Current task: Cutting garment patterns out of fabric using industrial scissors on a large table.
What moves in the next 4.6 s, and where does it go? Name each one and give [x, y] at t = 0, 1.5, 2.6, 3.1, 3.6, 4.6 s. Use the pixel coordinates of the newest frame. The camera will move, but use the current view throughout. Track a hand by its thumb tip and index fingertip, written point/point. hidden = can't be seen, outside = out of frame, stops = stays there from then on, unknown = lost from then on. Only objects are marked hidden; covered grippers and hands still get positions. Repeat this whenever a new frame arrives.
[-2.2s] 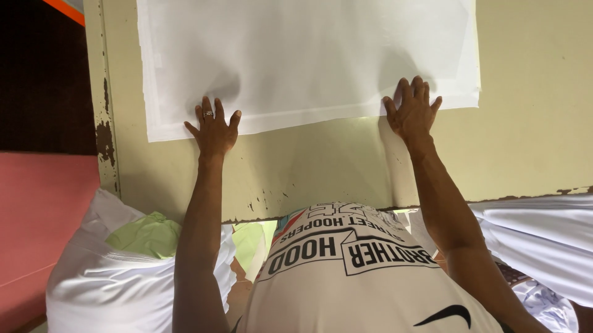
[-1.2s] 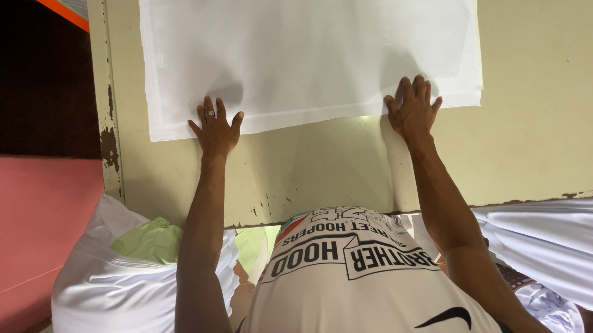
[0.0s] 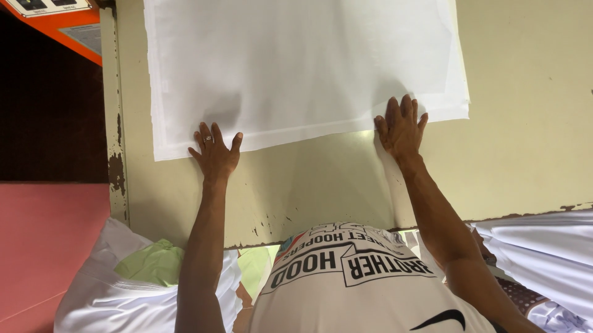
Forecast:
left hand: [240, 133]/[215, 125] [242, 196]/[214, 187] [527, 182]/[513, 152] [537, 180]/[519, 151] [536, 178]/[518, 149] outside
right hand: [379, 115]/[391, 100] [375, 183]/[386, 163] outside unknown

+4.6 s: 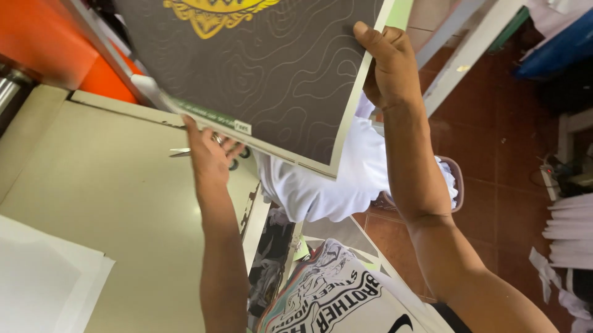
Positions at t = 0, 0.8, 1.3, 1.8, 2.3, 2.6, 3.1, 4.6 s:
dark printed transfer sheet with gold emblem: [250, 56] [55, 199] [88, 293] [90, 288] [69, 308] [71, 298] [70, 305] [70, 305]
black-handled scissors: [188, 152] [188, 152] [188, 152] [188, 152] [188, 152] [188, 152] [245, 77] [285, 169]
right hand: [356, 25]/[377, 63] [297, 39]/[296, 40] [235, 172]/[234, 169] [222, 191]/[227, 191] [219, 193]/[226, 193] [260, 150]/[261, 151] [258, 74]/[263, 70] [299, 159]/[307, 173]

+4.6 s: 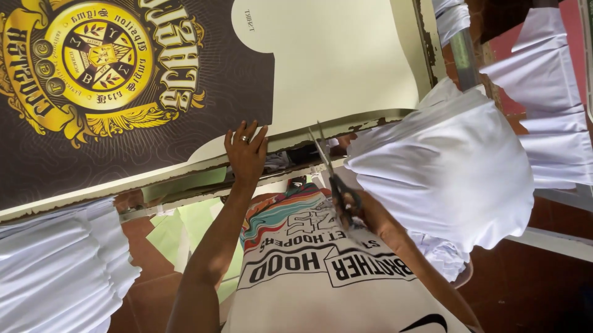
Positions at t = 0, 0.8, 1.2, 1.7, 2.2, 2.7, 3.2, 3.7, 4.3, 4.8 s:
dark printed transfer sheet with gold emblem: [111, 60] [113, 99] [110, 93] [109, 79] [101, 72] [100, 61] [98, 64] [97, 63] [103, 60] [105, 60]
black-handled scissors: [332, 174] [308, 154] [305, 135] [294, 91] [290, 74] [281, 43] [270, 6] outside outside outside
left hand: [266, 136]/[268, 127] [270, 136]/[273, 130] [268, 136]/[271, 131] [267, 138]/[270, 131] [263, 136]/[266, 129] [259, 136]/[262, 129] [257, 135]/[257, 130] [252, 132]/[252, 126] [249, 133]/[248, 127] [244, 133]/[245, 125]
right hand: [348, 188]/[339, 201] [310, 169]/[313, 179] [307, 144]/[311, 155] [300, 100]/[304, 115] [291, 82]/[297, 94] [282, 49]/[290, 64] [275, 17]/[272, 23] [265, 4]/[266, 1] outside outside

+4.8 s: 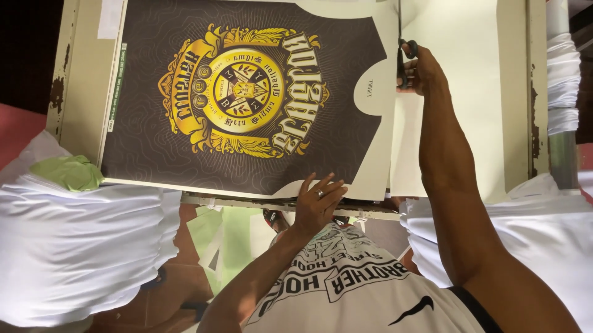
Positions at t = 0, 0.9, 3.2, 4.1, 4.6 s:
dark printed transfer sheet with gold emblem: [246, 93] [252, 90] [289, 167] stops
black-handled scissors: [401, 44] [424, 60] [509, 145] stops
blank paper offcut: hidden [475, 114] outside [277, 283] [277, 283]
left hand: [340, 194]/[345, 190] [351, 205]/[348, 193] outside [308, 297]/[304, 293] [282, 271]/[285, 265]
right hand: [402, 49]/[397, 68] [428, 67]/[416, 80] [506, 165]/[526, 161] [480, 174]/[513, 165] [484, 175]/[518, 167]

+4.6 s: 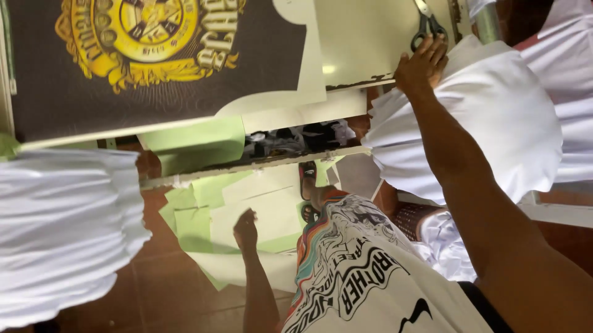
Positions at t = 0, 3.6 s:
white fabric panel: [482, 120] [452, 158]
left hand: [249, 213]/[251, 208] [220, 86]/[204, 75]
right hand: [406, 53]/[434, 35] [511, 170]/[519, 160]

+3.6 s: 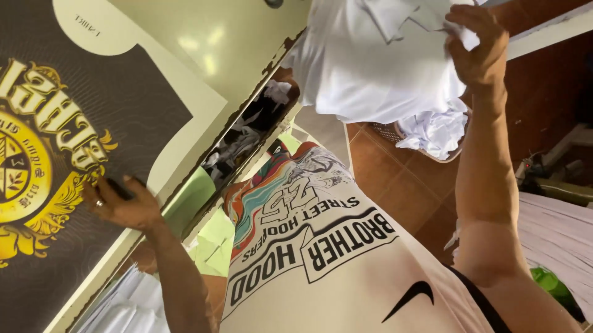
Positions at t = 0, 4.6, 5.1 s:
white fabric panel: [385, 51] outside outside
left hand: [122, 174]/[98, 175] outside outside
right hand: [447, 30]/[448, 13] outside [126, 67]/[135, 62]

